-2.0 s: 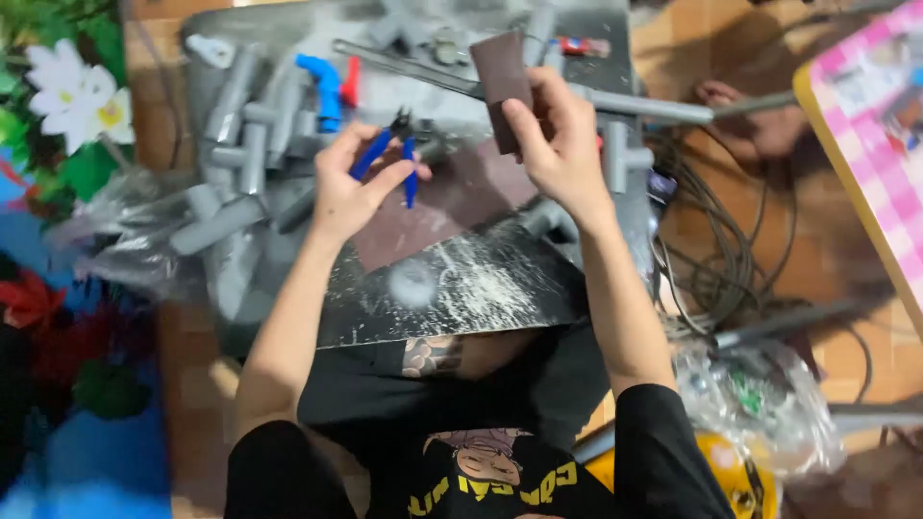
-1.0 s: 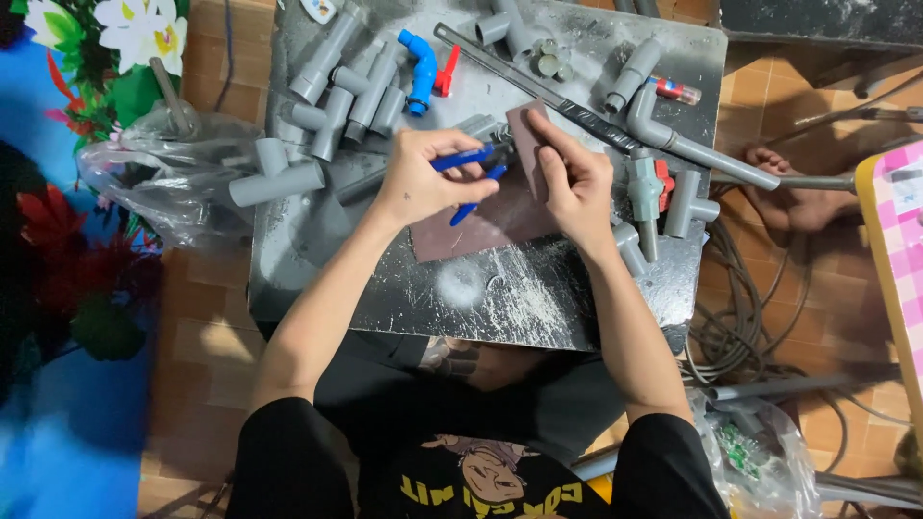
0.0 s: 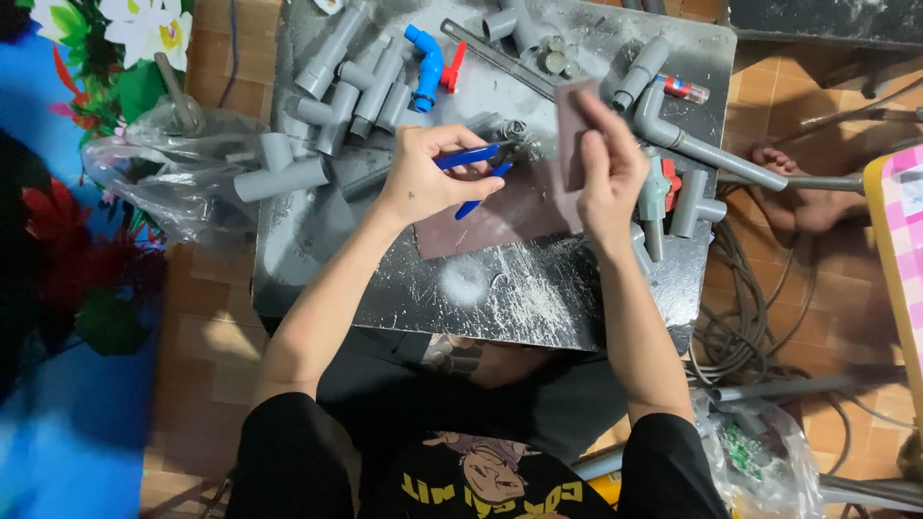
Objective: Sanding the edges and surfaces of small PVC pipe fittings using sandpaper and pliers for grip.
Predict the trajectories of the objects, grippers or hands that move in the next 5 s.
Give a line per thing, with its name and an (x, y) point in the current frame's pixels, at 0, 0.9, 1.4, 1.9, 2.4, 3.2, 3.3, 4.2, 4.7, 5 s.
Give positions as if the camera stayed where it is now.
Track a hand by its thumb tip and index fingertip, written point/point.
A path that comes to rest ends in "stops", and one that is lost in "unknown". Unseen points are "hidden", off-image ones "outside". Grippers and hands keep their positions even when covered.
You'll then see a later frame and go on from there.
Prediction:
blue-handled pliers: (485, 163) (487, 165) (483, 162) (487, 166) (483, 164) (492, 177) (493, 180) (494, 178) (491, 176) (489, 168)
small folded brown sandpaper: (577, 134) (567, 142) (541, 155) (539, 153) (535, 154) (547, 160) (561, 149) (552, 150) (584, 123) (588, 123)
left hand: (494, 183)/(489, 160) (498, 184)/(493, 161) (499, 181)/(493, 157) (500, 185)/(494, 161) (495, 183)/(492, 158) (502, 197)/(500, 168) (502, 198)/(504, 172) (503, 195)/(500, 168) (503, 200)/(499, 173) (498, 189)/(496, 165)
right hand: (586, 141)/(583, 101) (576, 142)/(567, 107) (554, 154)/(540, 127) (554, 150)/(538, 123) (542, 153)/(530, 123) (558, 156)/(544, 135) (567, 144)/(550, 122) (562, 149)/(545, 124) (589, 122)/(588, 91) (579, 135)/(590, 113)

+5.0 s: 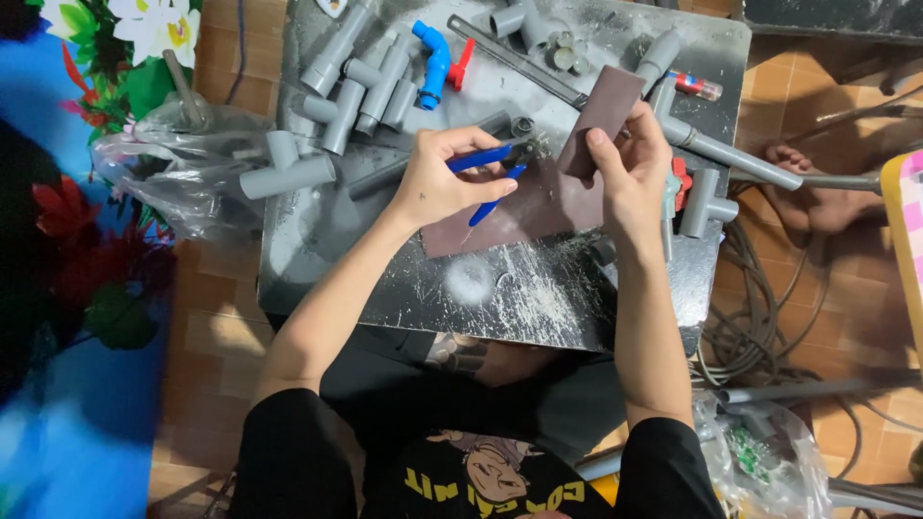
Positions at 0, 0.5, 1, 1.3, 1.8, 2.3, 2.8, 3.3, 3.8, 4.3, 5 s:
blue-handled pliers: (499, 166) (505, 188) (502, 180) (504, 177) (502, 175) (504, 176) (506, 183) (505, 183) (505, 179) (513, 178) (506, 172)
small folded brown sandpaper: (600, 123) (580, 150) (572, 154) (565, 162) (572, 158) (567, 163) (571, 165) (570, 170) (572, 171) (619, 146) (567, 170)
left hand: (507, 188)/(505, 163) (510, 209)/(514, 179) (509, 200)/(510, 174) (509, 196)/(511, 173) (504, 193)/(506, 168) (509, 192)/(508, 169) (511, 201)/(513, 177) (508, 183)/(518, 171) (514, 176)/(509, 167) (511, 174)/(515, 170) (510, 160)/(510, 162)
right hand: (591, 134)/(602, 112) (587, 133)/(607, 98) (576, 140)/(604, 108) (565, 147)/(588, 114) (580, 139)/(596, 113) (574, 141)/(593, 117) (580, 133)/(590, 120) (582, 141)/(591, 121) (583, 143)/(588, 124) (647, 120)/(665, 102) (580, 145)/(587, 128)

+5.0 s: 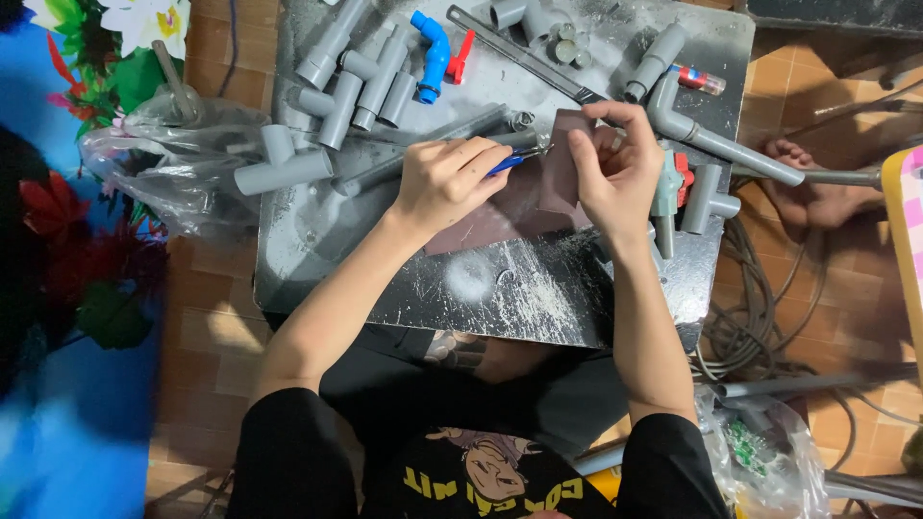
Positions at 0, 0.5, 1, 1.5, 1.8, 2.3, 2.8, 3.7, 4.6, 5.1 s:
blue-handled pliers: (503, 164) (520, 173) (502, 164) (502, 172) (508, 166) (505, 176) (501, 161) (500, 160) (485, 151) (477, 145)
small folded brown sandpaper: (565, 161) (576, 160) (595, 145) (560, 173) (569, 170) (613, 136) (573, 168) (616, 127) (601, 129) (571, 152)
left hand: (507, 152)/(508, 154) (514, 163)/(516, 164) (508, 173)/(507, 155) (499, 165)/(508, 156) (497, 157)/(508, 152) (507, 169)/(516, 166) (509, 172)/(508, 153) (510, 164)/(504, 157) (496, 148)/(496, 121) (485, 131)/(492, 99)
right hand: (579, 136)/(587, 119) (596, 124)/(611, 104) (608, 117)/(632, 90) (568, 149)/(583, 104) (579, 143)/(605, 95) (635, 107)/(658, 78) (583, 137)/(607, 99) (642, 104)/(642, 99) (613, 121)/(653, 58) (582, 140)/(593, 89)

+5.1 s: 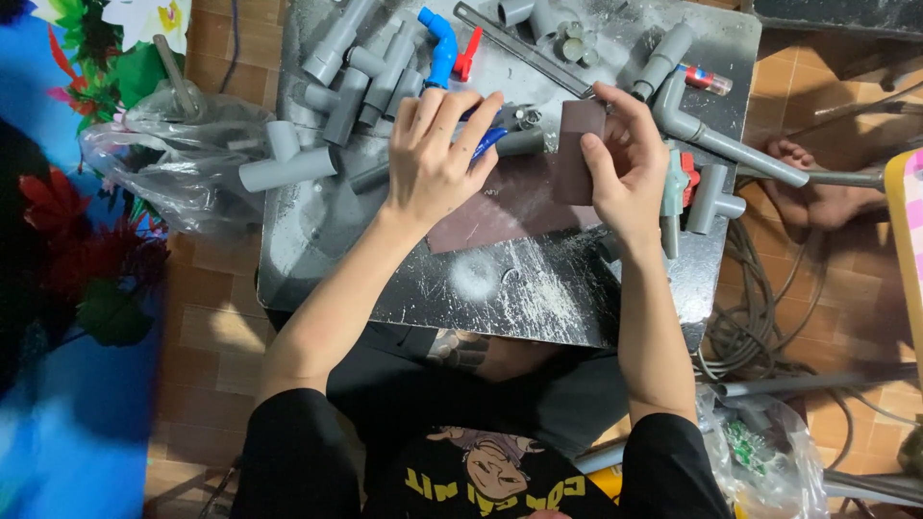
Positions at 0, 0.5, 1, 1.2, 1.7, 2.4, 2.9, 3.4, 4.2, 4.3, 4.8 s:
blue-handled pliers: (483, 143) (486, 145) (486, 157) (486, 160) (491, 167) stops
small folded brown sandpaper: (578, 151) (563, 164) (550, 171) (544, 177) (542, 177) (546, 176) (545, 179) (541, 187) (553, 164) (547, 177) (545, 184)
left hand: (491, 128)/(500, 96) (488, 143)/(492, 114) (496, 137)/(482, 130) (502, 140)/(479, 138) (486, 151)/(488, 151) (499, 151)/(485, 156) (506, 155)/(484, 160) stops
right hand: (589, 139)/(602, 88) (573, 148)/(580, 102) (561, 151)/(569, 115) (555, 158)/(563, 119) (555, 156)/(563, 127) (561, 157)/(571, 128) (562, 156)/(570, 126) (547, 175)/(561, 138) (565, 146)/(579, 115) (554, 157)/(568, 123) (549, 169)/(559, 135)

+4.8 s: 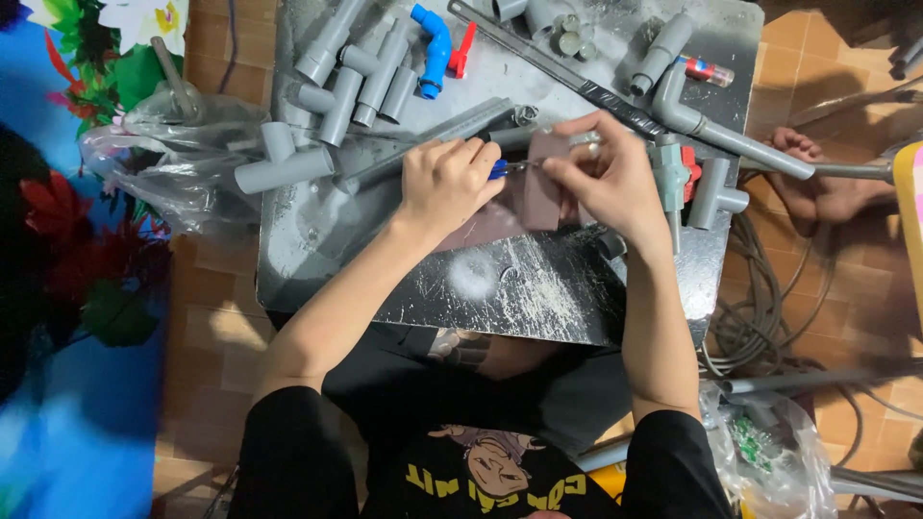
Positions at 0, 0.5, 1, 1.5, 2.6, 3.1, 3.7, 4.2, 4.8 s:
small folded brown sandpaper: (545, 180) (547, 174) (545, 182) (546, 193) (608, 126) (551, 166) (541, 174) (538, 176) (603, 127)
left hand: (506, 150)/(483, 160) (507, 152)/(485, 160) (511, 162)/(486, 163) (509, 164)/(486, 165) (491, 162)/(479, 148) (491, 143)/(477, 153) (499, 149)/(478, 156) (500, 152)/(476, 157) (496, 158)/(484, 153)
right hand: (549, 165)/(559, 129) (553, 156)/(565, 124) (547, 167)/(556, 132) (550, 181)/(552, 148) (627, 115)/(656, 87) (559, 151)/(576, 117) (546, 154)/(561, 119) (545, 157)/(558, 119) (618, 115)/(643, 83)

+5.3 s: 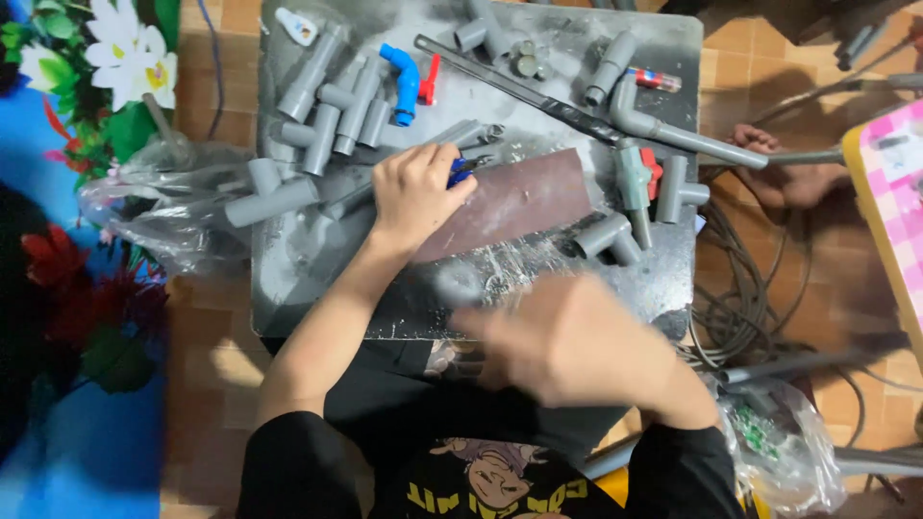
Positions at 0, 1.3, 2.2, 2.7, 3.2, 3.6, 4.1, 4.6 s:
blue-handled pliers: (457, 170) (448, 173) (451, 159) (436, 151) stops
small folded brown sandpaper: hidden (532, 139) (511, 155) (505, 153) (511, 157) (510, 168) (501, 182) (501, 182)
left hand: (463, 169)/(449, 159) (467, 159)/(440, 152) (451, 155)/(459, 139) (446, 148)/(460, 136) (446, 154)/(462, 148) (450, 157)/(463, 151) (455, 153)/(463, 150) (443, 160)/(469, 142)
right hand: (506, 352)/(462, 314) (545, 121)/(534, 109) (520, 157)/(527, 104) (504, 171)/(516, 115) (516, 166)/(522, 151) (515, 178)/(525, 163) (509, 186)/(508, 164) (501, 184)/(513, 166)

